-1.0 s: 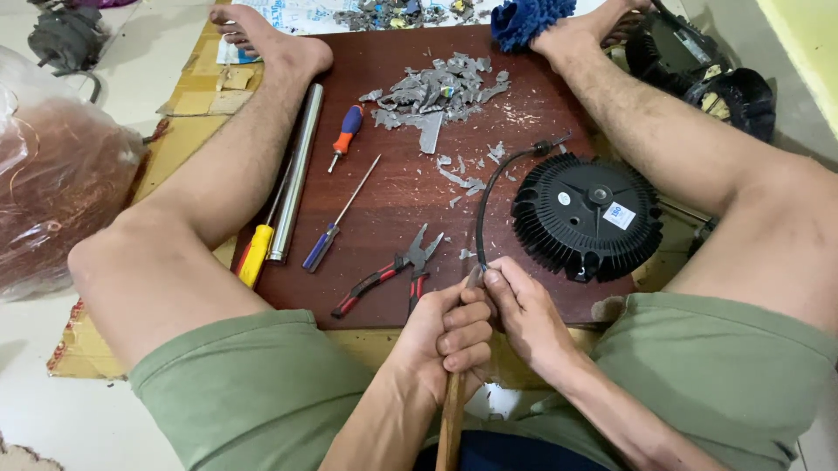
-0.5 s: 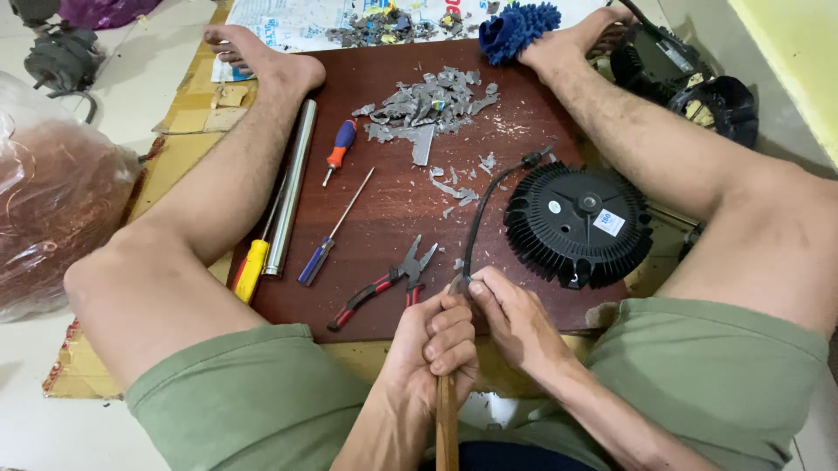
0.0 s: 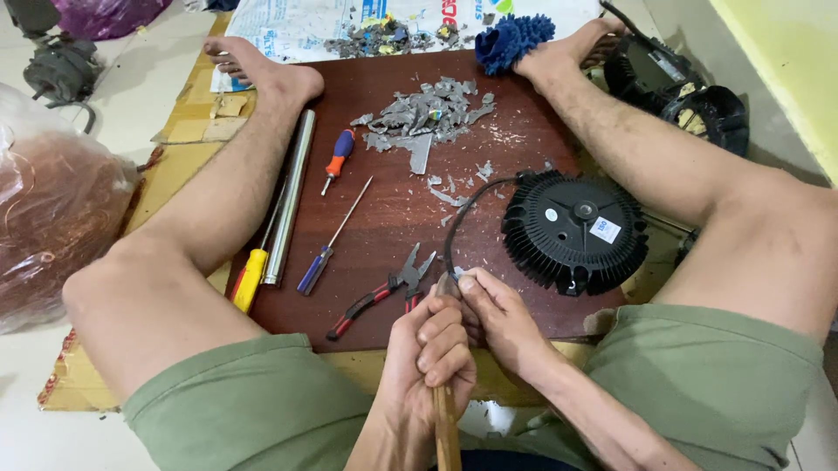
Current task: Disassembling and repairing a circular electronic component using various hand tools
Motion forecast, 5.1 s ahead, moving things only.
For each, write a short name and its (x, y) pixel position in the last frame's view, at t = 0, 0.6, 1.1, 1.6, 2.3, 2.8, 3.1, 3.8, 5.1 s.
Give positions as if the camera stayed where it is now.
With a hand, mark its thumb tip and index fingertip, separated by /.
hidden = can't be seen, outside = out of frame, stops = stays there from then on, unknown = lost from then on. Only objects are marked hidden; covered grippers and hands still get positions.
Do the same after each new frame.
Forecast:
wooden-handled knife: (443, 379) (419, 349) (437, 353) (431, 359) (420, 362) (422, 363) (423, 362) (430, 335) hidden
short black cable: (474, 199) (484, 204) (490, 213) (652, 68) (639, 85) stops
round black finned housing: (575, 230) (575, 230) (575, 230) (575, 230) (566, 212) (548, 220) (540, 232) (545, 231) (504, 214)
left hand: (441, 291)/(433, 310) (457, 275)/(453, 287) (491, 292)/(480, 301) (458, 304)/(454, 323) (440, 306)/(443, 315) (440, 306)/(443, 314) (442, 305)/(444, 312) (448, 289)/(458, 300) (444, 266)/(443, 278)
right hand: (461, 281)/(464, 304) (481, 291)/(471, 300) (477, 260)/(471, 274) (668, 131)/(666, 122) (602, 187)/(602, 186) (546, 283)/(543, 254) (534, 263)/(550, 242) (586, 251)/(616, 228) (548, 241)/(567, 173)

